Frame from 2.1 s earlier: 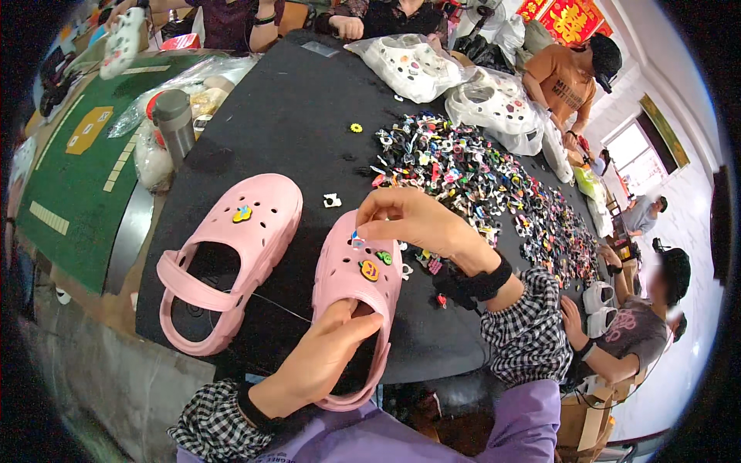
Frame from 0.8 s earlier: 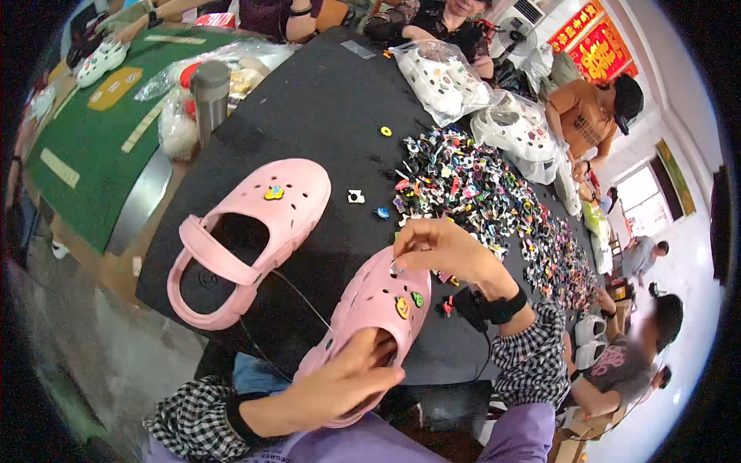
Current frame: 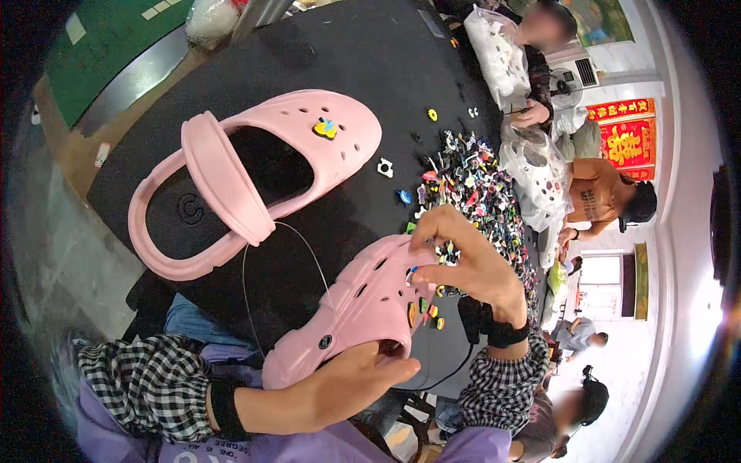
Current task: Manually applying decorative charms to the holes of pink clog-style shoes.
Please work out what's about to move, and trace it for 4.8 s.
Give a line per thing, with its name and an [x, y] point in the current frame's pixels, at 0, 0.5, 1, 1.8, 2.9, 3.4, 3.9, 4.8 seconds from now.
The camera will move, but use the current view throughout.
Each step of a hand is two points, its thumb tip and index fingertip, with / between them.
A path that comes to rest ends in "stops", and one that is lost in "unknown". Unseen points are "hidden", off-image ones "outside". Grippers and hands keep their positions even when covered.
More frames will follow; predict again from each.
pink clog with smiley and green charms: [361, 318] [360, 321] [365, 318] [372, 321] [383, 277] stops
pink clog with yellow-blue charm: [255, 176] [255, 176] [255, 176] [255, 176] [258, 163] [253, 158] [249, 200] [233, 204]
blue, red and white charm: [411, 275] [408, 280] [413, 277] [411, 271] [426, 221] stops
round blue charm: [404, 197] [404, 197] [404, 197] [414, 207] [455, 216] [457, 237] [469, 246] hidden
left hand: [421, 361]/[403, 379] [410, 374]/[400, 379] [402, 379]/[382, 391] [394, 368]/[392, 353] [103, 233]/[146, 152] [179, 129]/[246, 123] [223, 218]/[270, 188] [228, 265]/[256, 180]
right hand: [414, 276]/[416, 245] [407, 280]/[389, 238] [435, 211]/[415, 213] [406, 214]/[412, 203] [457, 229]/[454, 204] [457, 244]/[454, 225] [465, 247]/[463, 232] [441, 209]/[434, 189]

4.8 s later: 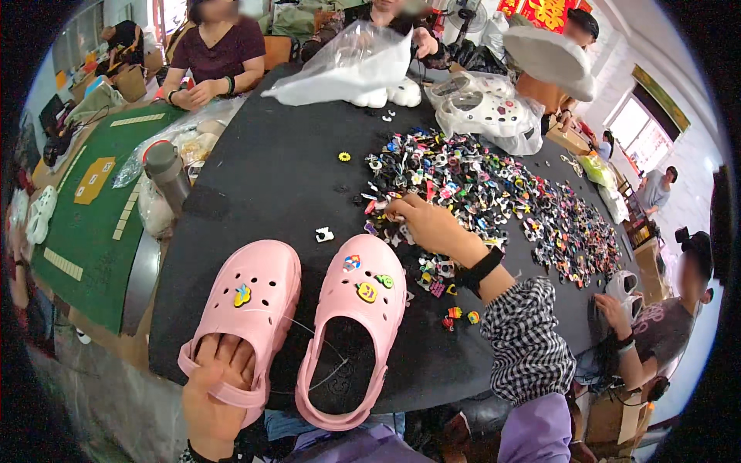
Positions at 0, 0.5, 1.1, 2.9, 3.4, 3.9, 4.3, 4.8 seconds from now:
pink clog with yellow-blue charm: [241, 330] [241, 329] [240, 329] [231, 329] [239, 327] [249, 327] [252, 325] [254, 323]
red and white mushroom charm: hidden hidden hidden hidden hidden [437, 223] [427, 225] [403, 231]
left hand: [216, 370]/[224, 313] [211, 371]/[225, 320] [211, 380]/[227, 335] [197, 371]/[214, 323] [200, 369]/[218, 320] [209, 371]/[227, 317] [213, 368]/[231, 316] [215, 364]/[230, 313]
right hand: [410, 220]/[392, 210] [436, 224]/[431, 218] [404, 226]/[410, 219] [442, 232]/[438, 221] [433, 236]/[435, 228] [441, 223]/[443, 224] [430, 223]/[431, 223] [406, 227]/[395, 221]

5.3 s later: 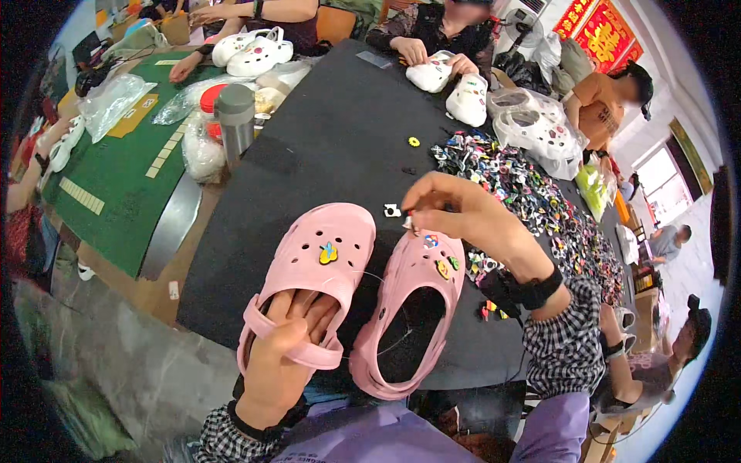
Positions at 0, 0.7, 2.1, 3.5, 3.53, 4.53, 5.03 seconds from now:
pink clog with yellow-blue charm: [308, 287] [290, 274] [271, 294] [277, 302] [276, 301] [297, 274] [302, 271]
red and white mushroom charm: [409, 222] [368, 230] [339, 241] [342, 261] [343, 262] [337, 232] [333, 232]
left hand: [299, 325]/[306, 273] [298, 315]/[298, 262] [294, 341]/[290, 274] [313, 363]/[301, 294] [312, 365]/[302, 295] [295, 324]/[291, 268] [267, 316]/[274, 269]
right hand: [418, 222]/[411, 212] [372, 228]/[363, 218] [343, 232]/[348, 233] [329, 255]/[340, 219] [330, 255]/[341, 220] [434, 199]/[418, 193] [548, 231]/[538, 229]

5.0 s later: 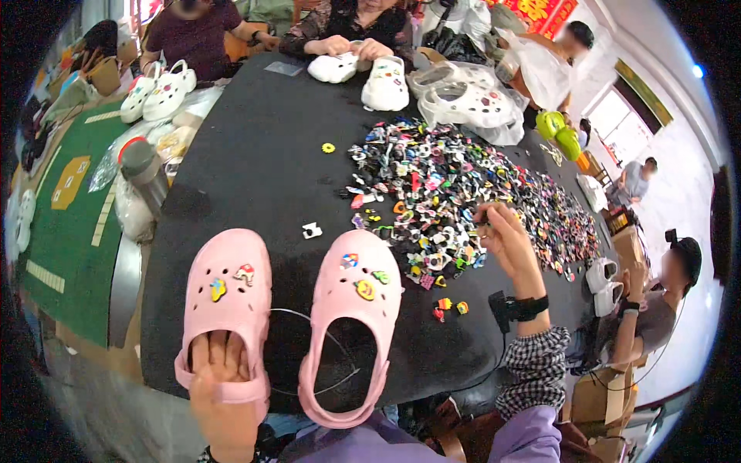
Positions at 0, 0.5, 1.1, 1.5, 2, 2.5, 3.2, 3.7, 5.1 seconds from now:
red and white mushroom charm: [244, 274] [227, 278] [224, 278] [226, 278] [244, 275] [237, 268] [224, 267] [224, 267] [224, 273]
left hand: [197, 375]/[203, 322] [178, 365]/[190, 333] [168, 373]/[177, 333] [173, 375]/[182, 330] [194, 369]/[205, 347] [169, 362]/[196, 325] [164, 356]/[194, 318] [163, 364]/[177, 327] [162, 367]/[185, 323]
right hand: [493, 209]/[482, 209] [439, 247]/[437, 225] [454, 245]/[450, 216] [463, 237]/[455, 220] [511, 214]/[503, 202] [623, 392]/[605, 408] [639, 375]/[637, 371] [601, 283]/[591, 257] [453, 256]/[446, 246]

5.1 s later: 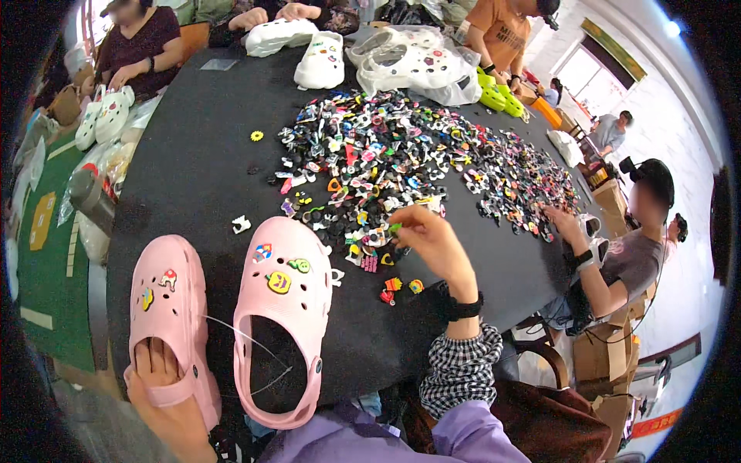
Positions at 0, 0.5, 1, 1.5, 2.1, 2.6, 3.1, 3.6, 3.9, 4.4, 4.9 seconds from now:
pink clog with yellow-blue charm: [169, 330] [170, 327] [171, 327] [166, 331] [168, 330] [159, 330] [166, 327] [173, 325] [172, 325] [169, 329] [184, 319]
red and white mushroom charm: [168, 280] [169, 280] [172, 279] [172, 281] [175, 280] [170, 282] [174, 279] [173, 278] [171, 278] [165, 278] [180, 268]
round green charm: [395, 229] [383, 233] [394, 151] [395, 150] [398, 172] [381, 197] [392, 193] [411, 194] [422, 201] [401, 251] [352, 351]
left hand: [127, 377]/[143, 334] [125, 375]/[143, 336] [129, 378]/[146, 334] [141, 380]/[146, 349] [141, 383]/[151, 334] [143, 384]/[154, 328] [143, 381]/[150, 331] [132, 380]/[149, 332] [129, 377]/[147, 332] [124, 382]/[137, 338] [135, 363]/[155, 330]
right hand: [400, 229]/[392, 220] [388, 239]/[381, 228] [403, 148]/[397, 147] [399, 152]/[395, 145] [412, 169]/[408, 163] [389, 195]/[384, 191] [393, 200]/[390, 181] [410, 196]/[408, 193] [426, 203]/[424, 197] [373, 367]/[376, 356] [357, 366]/[348, 351]

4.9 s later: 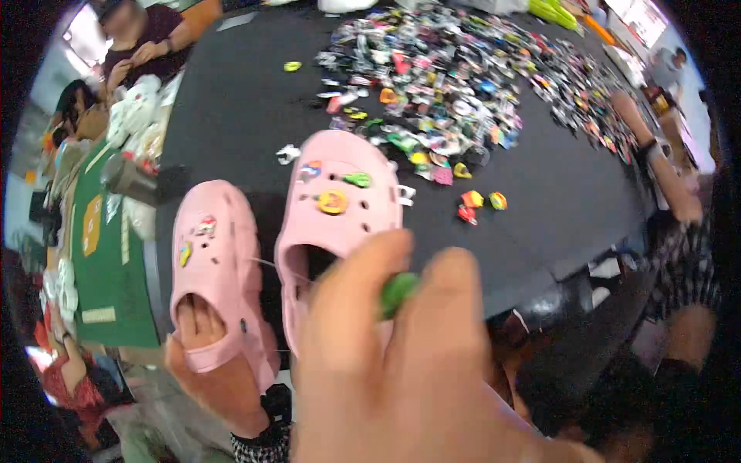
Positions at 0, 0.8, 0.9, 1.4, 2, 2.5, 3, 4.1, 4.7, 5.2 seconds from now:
pink clog with yellow-blue charm: [218, 281] [206, 298] [205, 298] [202, 298] [199, 293] [198, 295] [203, 296] stops
red and white mushroom charm: [205, 227] [203, 244] [204, 246] [200, 243] [195, 243] stops
round green charm: [397, 292] hidden hidden hidden [423, 112] [446, 114] hidden hidden hidden hidden
left hand: [168, 340]/[189, 300] [168, 360]/[187, 312] [170, 361]/[187, 312] [170, 360]/[188, 316] [169, 362]/[178, 316] [167, 363]/[178, 318] [169, 369]/[179, 328] [161, 351]/[185, 307] [162, 350]/[182, 310] [163, 354]/[180, 313]
right hand: [405, 313]/[391, 293] [386, 128]/[379, 127] [394, 133]/[393, 137] [384, 140]/[381, 129] [411, 126]/[406, 114] [420, 123]/[409, 112] [403, 129]/[389, 121] [457, 99]/[453, 89] [388, 138]/[371, 109] [464, 83]/[459, 73]

